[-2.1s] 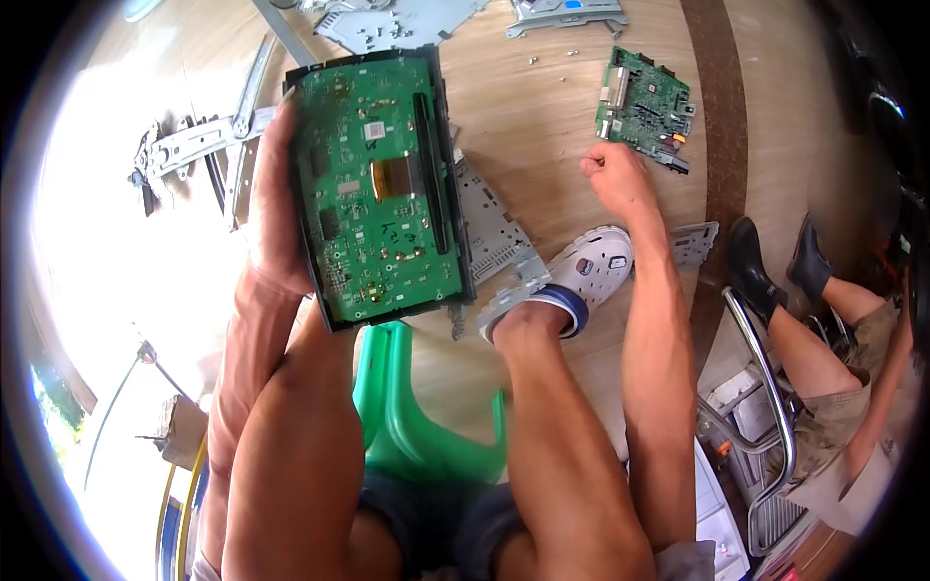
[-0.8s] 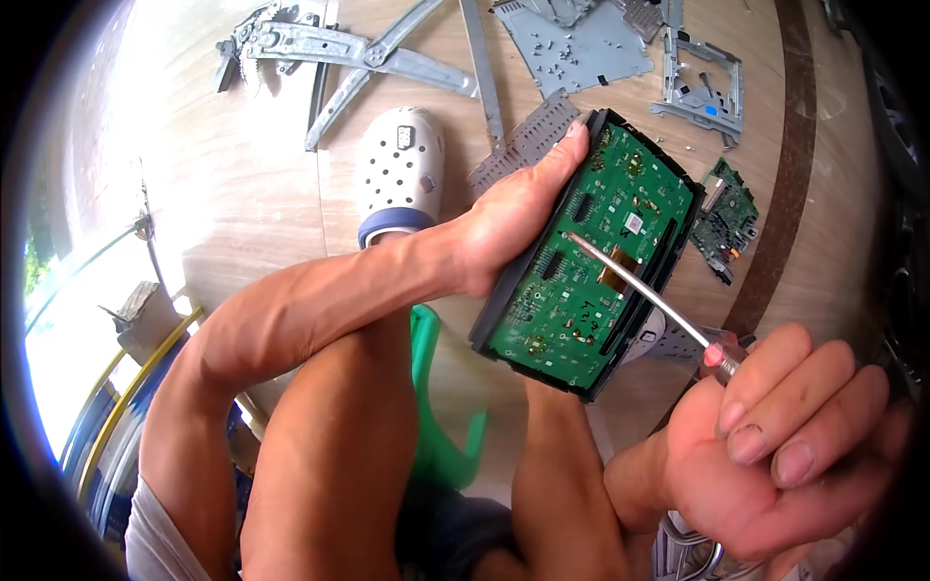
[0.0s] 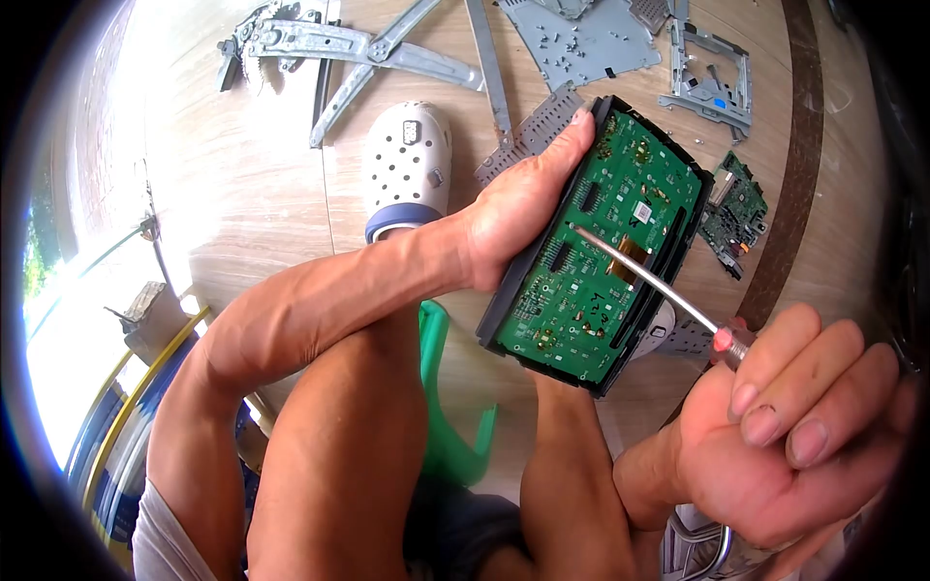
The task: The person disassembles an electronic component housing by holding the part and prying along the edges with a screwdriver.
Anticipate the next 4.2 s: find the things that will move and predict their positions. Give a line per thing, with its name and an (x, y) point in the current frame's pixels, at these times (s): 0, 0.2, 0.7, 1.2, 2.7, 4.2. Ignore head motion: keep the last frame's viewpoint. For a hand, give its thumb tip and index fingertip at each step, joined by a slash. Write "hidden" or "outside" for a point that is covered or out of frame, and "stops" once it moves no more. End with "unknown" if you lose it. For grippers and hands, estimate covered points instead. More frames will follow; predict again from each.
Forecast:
green circuit board in black housing: (600, 247) (599, 246) (594, 243) (589, 237) (556, 246) (555, 274)
red-handled screwdriver: (708, 325) (706, 321) (688, 324) (712, 307) (679, 303) (646, 344)
left hand: (583, 109)/(639, 178) (581, 108)/(638, 176) (574, 112)/(635, 180) (570, 110)/(625, 182) (541, 123)/(588, 180) (564, 149)/(599, 215)

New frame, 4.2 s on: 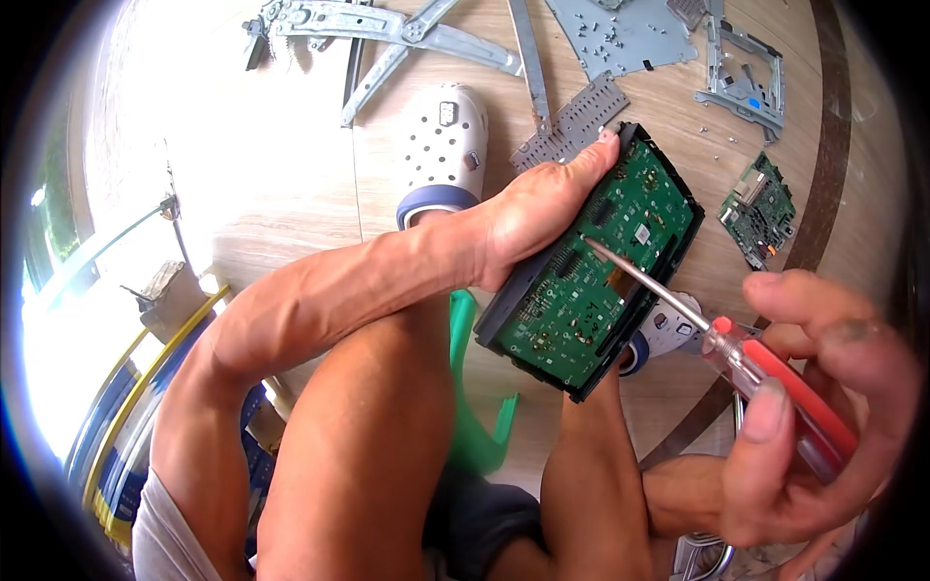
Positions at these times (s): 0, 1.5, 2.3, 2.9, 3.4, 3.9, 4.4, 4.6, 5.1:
green circuit board in black housing: (596, 264) (602, 278) (596, 262) (582, 265) (597, 257) (598, 202) (512, 155) (540, 144) (546, 131)
red-handled screwdriver: (715, 337) (748, 359) (735, 336) (722, 316) (723, 344) (662, 561) (488, 507) (768, 425) (587, 377)
left hand: (612, 137)/(641, 207) (623, 131)/(650, 213) (607, 117)/(637, 200) (590, 120)/(631, 201) (600, 106)/(647, 190) outside/(658, 130) outside/(593, 39) outside/(600, 25) outside/(583, 16)
right hand: (839, 437)/(828, 299) (841, 434)/(819, 434) (814, 377)/(804, 362) (819, 379)/(815, 351) (760, 438)/(789, 355) unknown

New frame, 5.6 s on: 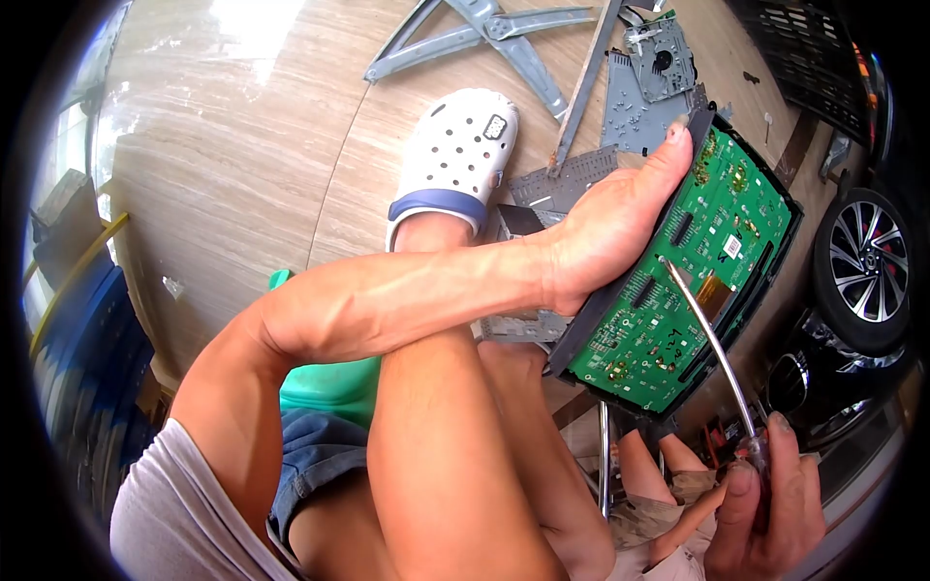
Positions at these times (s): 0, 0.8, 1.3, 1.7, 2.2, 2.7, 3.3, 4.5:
green circuit board in black housing: (682, 267) (674, 256) (668, 252) (660, 262) (652, 268) (645, 282) (672, 278) (679, 280)
red-handled screwdriver: (738, 397) (738, 384) (743, 385) (735, 393) (730, 397) (718, 395) (758, 382) (853, 398)
left hand: (672, 118)/(716, 221) (664, 104)/(712, 212) (676, 113)/(707, 226) (688, 140)/(706, 242) (687, 162)/(684, 249) (688, 174)/(680, 261) (671, 136)/(703, 218) (672, 149)/(713, 204)
right hand: (750, 473)/(784, 413) (755, 471)/(790, 404) (758, 464)/(782, 405) (745, 460)/(762, 398) (748, 455)/(744, 416) (730, 461)/(744, 406) (772, 451)/(796, 391) (838, 483)/(856, 460)

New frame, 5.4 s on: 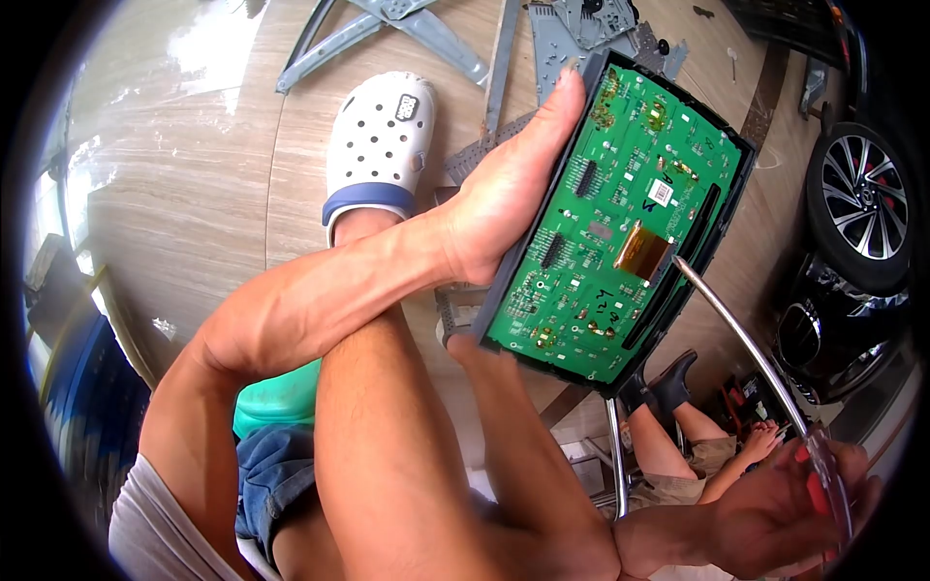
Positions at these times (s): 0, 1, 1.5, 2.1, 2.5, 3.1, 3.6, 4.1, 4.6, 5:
red-handled screwdriver: (792, 410) (725, 322) (719, 315) (718, 310) (722, 314) (722, 325) (726, 337) stops
left hand: (563, 64)/(650, 137) (568, 71)/(651, 138) (572, 72)/(649, 134) (573, 68)/(648, 138) (565, 64)/(649, 129) (563, 64)/(647, 133) (558, 65)/(648, 138) (553, 61)/(651, 134) (549, 52)/(655, 137) (546, 54)/(650, 136)

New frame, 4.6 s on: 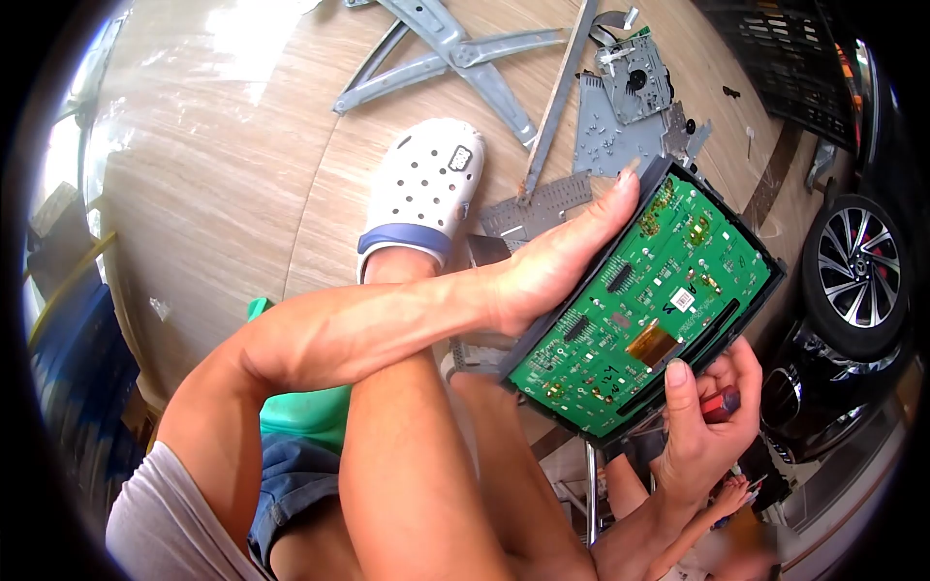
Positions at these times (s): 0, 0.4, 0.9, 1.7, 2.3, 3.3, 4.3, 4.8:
green circuit board in black housing: (644, 305) (644, 304) (641, 306) (608, 268) (567, 267) (614, 274) (626, 293) (624, 288)
red-handled screwdriver: (715, 405) (712, 402) (710, 399) hidden hidden hidden (646, 421) (637, 409)
left hand: (623, 164)/(685, 241) (619, 163)/(681, 238) (627, 170)/(684, 245) (589, 160)/(637, 207) (581, 200)/(595, 228) (633, 187)/(648, 221) (659, 215)/(667, 244) (666, 209)/(671, 234)
right hand: (675, 368)/(721, 330) (675, 365)/(717, 328) (681, 366)/(723, 329) (679, 385)/(690, 371) (594, 312)/(601, 310) (583, 300)/(587, 299) (623, 382)/(641, 381) (613, 371)/(627, 366)

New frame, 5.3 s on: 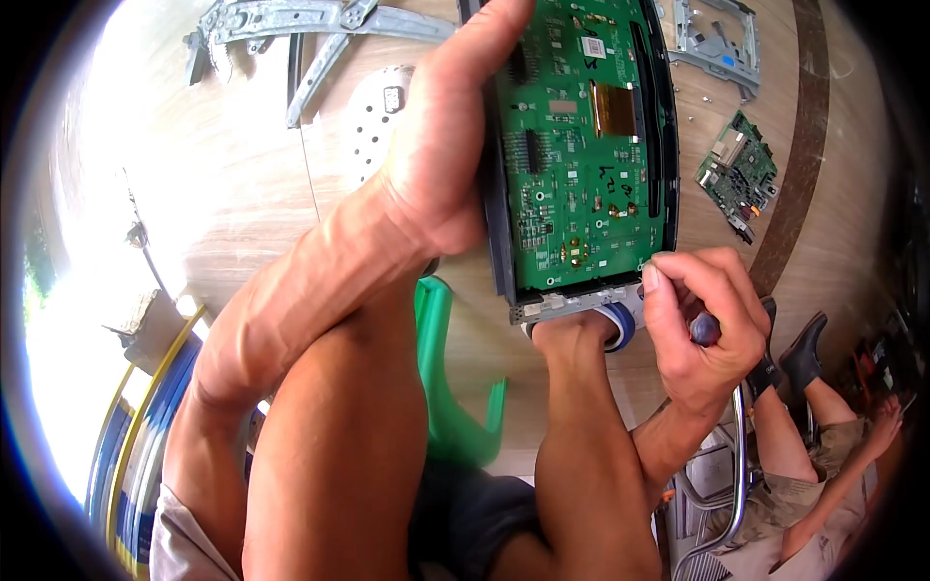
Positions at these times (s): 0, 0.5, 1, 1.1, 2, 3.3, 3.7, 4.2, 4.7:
red-handled screwdriver: (703, 328) (691, 312) (679, 305) (678, 302) (725, 320) (711, 309) (709, 303) (698, 297) (702, 305)
small silver screw: (644, 263) (634, 260) (645, 264) (647, 265) (668, 274) (650, 257) (645, 257) (635, 257) (641, 265)
right hand: (655, 277)/(664, 260) (649, 278)/(654, 264) (642, 273)/(651, 265) (642, 271)/(650, 265) (676, 274)/(692, 266) (654, 264)/(675, 247) (624, 280)/(672, 239) (602, 301)/(666, 253) (641, 275)/(665, 255)

